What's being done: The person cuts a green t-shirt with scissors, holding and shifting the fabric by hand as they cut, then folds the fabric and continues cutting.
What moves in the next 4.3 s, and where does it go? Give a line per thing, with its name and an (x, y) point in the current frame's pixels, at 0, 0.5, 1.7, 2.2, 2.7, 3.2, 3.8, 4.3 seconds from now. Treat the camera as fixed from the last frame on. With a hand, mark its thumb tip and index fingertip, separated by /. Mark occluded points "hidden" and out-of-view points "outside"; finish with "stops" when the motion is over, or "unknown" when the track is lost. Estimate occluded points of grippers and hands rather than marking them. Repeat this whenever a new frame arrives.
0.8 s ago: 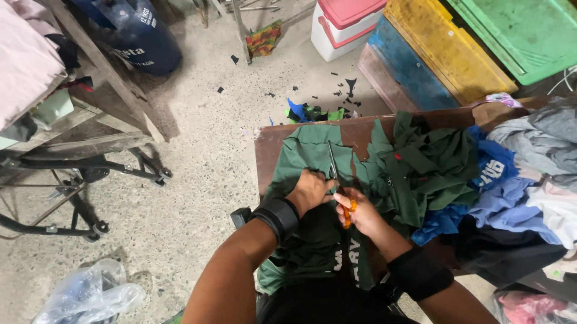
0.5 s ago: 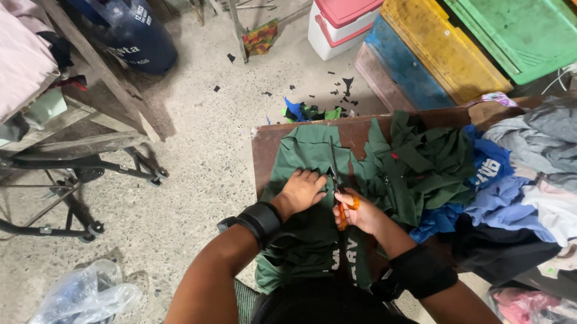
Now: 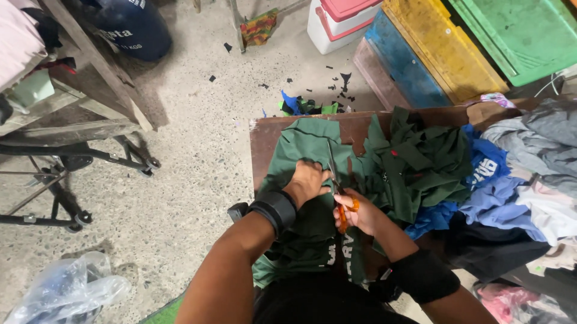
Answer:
right hand: (337, 195)/(336, 198) (336, 192)/(337, 194) (338, 191)/(337, 192) (343, 190)/(341, 192) (339, 190)/(338, 192) (337, 186)/(338, 183) (339, 188)/(339, 188) (338, 193)/(340, 187)

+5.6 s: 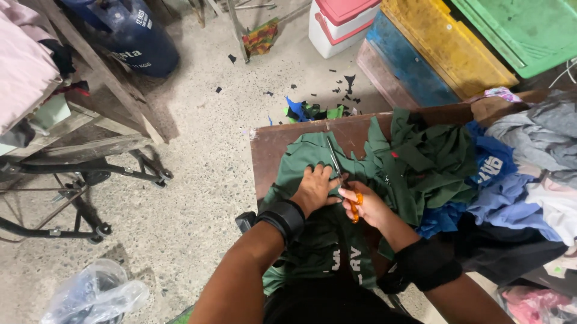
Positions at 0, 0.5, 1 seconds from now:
orange-handled scissors: (342, 180) (340, 172) (344, 142)
right hand: (341, 188)/(342, 190) (339, 178)/(341, 180) (341, 150)/(345, 149)

